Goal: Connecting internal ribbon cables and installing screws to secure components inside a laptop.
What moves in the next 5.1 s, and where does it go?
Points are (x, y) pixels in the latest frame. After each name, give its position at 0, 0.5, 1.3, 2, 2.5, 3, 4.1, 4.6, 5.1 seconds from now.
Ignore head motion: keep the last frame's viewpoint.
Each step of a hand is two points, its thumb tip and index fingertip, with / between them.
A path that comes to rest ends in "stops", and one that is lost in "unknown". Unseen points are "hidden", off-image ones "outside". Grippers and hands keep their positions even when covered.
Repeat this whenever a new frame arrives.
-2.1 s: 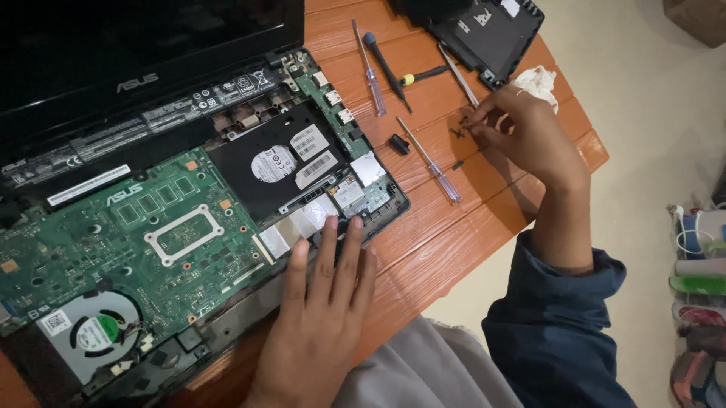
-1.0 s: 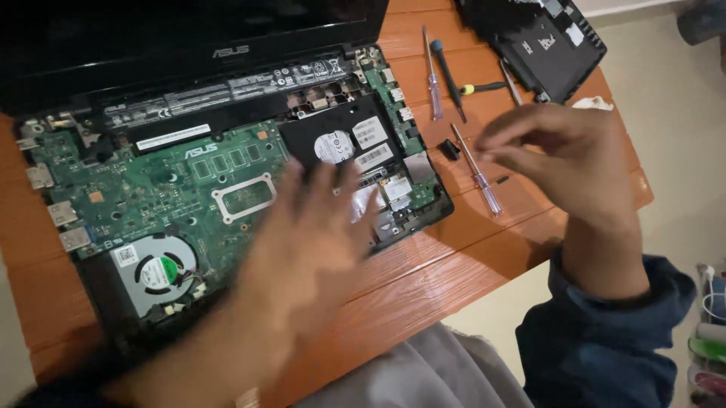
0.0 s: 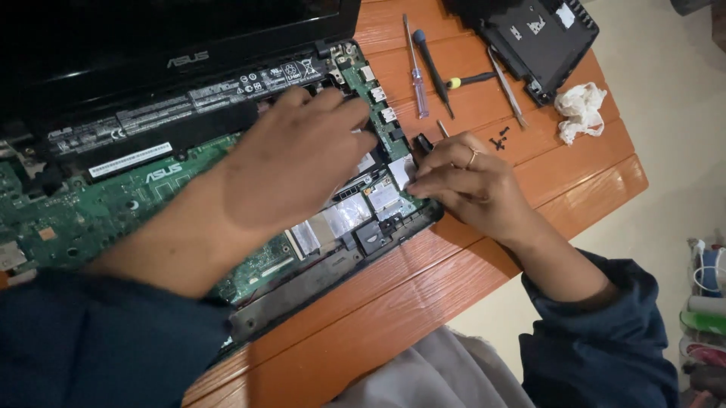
small black screw: (406, 190) (406, 172) (408, 172) (404, 179) (413, 179) (412, 180) hidden hidden hidden
left hand: (323, 163)/(355, 157) (337, 176)/(362, 153) (304, 165)/(362, 148) (311, 166)/(361, 149) (311, 166)/(362, 149) (314, 169)/(362, 148) (322, 169)/(362, 152) (319, 172)/(363, 151) (318, 174)/(364, 150)
right hand: (420, 191)/(409, 184) (415, 180)/(409, 165) (418, 179)/(414, 170) (406, 173)/(406, 178) (418, 182)/(416, 174) (414, 182)/(421, 178) (417, 187)/(418, 181) stops

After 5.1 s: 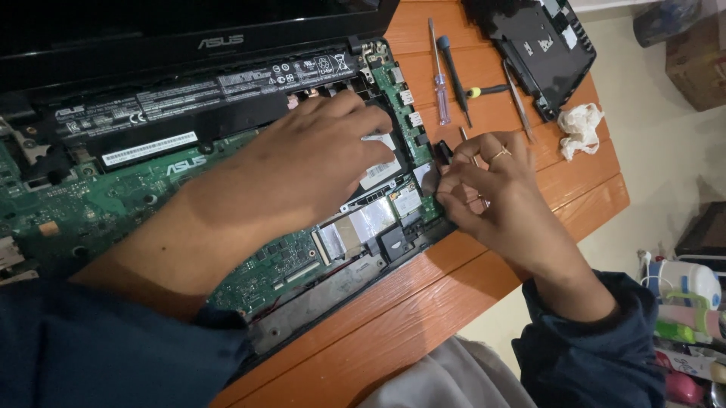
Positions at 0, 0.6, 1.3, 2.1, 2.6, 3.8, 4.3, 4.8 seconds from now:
small black screw: hidden hidden hidden hidden (530, 156) (467, 169) (355, 213) (341, 218)
left hand: (343, 180)/(392, 158) (344, 180)/(390, 158) (343, 172)/(392, 158) (357, 289)/(406, 212) (427, 335)/(424, 271) (426, 369)/(427, 297) (430, 367)/(427, 298) (429, 362)/(426, 296)
right hand: (439, 196)/(442, 194) (440, 196)/(443, 193) (448, 187)/(466, 179) (558, 195)/(547, 169) (543, 169)/(538, 163) (473, 173)/(473, 170) (365, 212)/(361, 203) (355, 213)/(349, 206)

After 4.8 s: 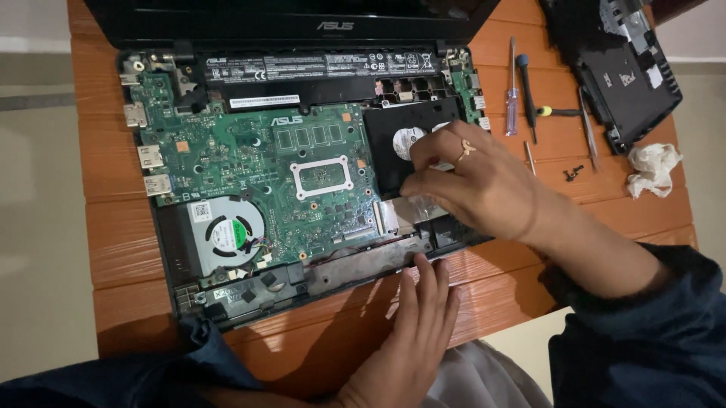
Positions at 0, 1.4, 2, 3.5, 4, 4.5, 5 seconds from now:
left hand: (454, 353)/(461, 292) (456, 355)/(463, 291) (453, 356)/(463, 293) (443, 208)/(458, 114) (432, 186)/(460, 130) (434, 186)/(462, 132) (443, 155)/(462, 125)
right hand: (415, 189)/(409, 185) (406, 188)/(402, 170) (408, 187)/(383, 157) (587, 181)/(584, 170) (615, 178)/(611, 170) (604, 176)/(605, 166) (601, 164)/(598, 160)

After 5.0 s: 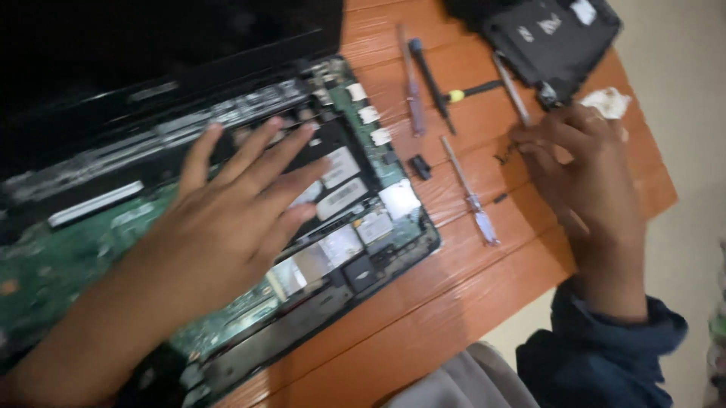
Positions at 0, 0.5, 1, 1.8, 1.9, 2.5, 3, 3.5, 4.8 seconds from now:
small black screw: (510, 144) (531, 130) (368, 125) (334, 127) (331, 128) (311, 129) hidden hidden (313, 119)
left hand: (304, 216)/(327, 168) (310, 227)/(320, 168) (310, 242)/(323, 175) (307, 239)/(320, 180) (306, 238)/(317, 182) (305, 238)/(319, 180) (304, 236)/(317, 181) (303, 237)/(314, 181) (303, 235)/(318, 176)
right hand: (528, 142)/(522, 139) (542, 126)/(539, 131) (374, 118)/(377, 120) (299, 106)/(318, 116) (313, 102)/(326, 123) (314, 115)/(325, 130) (310, 105)/(322, 117) (310, 108)/(322, 116) (317, 111)/(325, 111)

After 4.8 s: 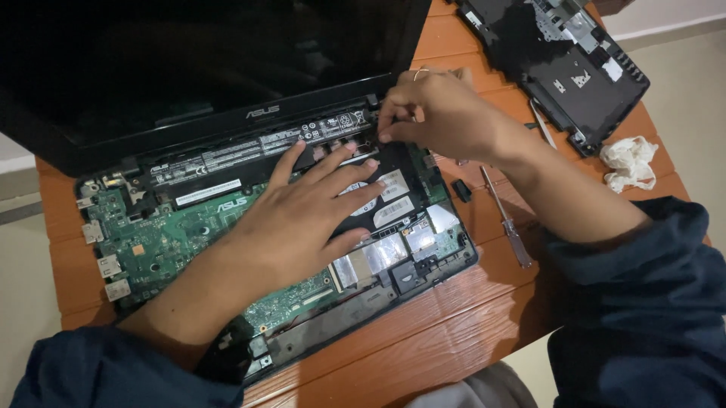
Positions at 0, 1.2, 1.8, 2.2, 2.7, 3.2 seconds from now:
right hand: (383, 135)/(390, 136) (404, 139)/(383, 146) (401, 140)/(382, 148) (405, 137)/(381, 144) (401, 138)/(380, 143) (393, 141)/(377, 145)

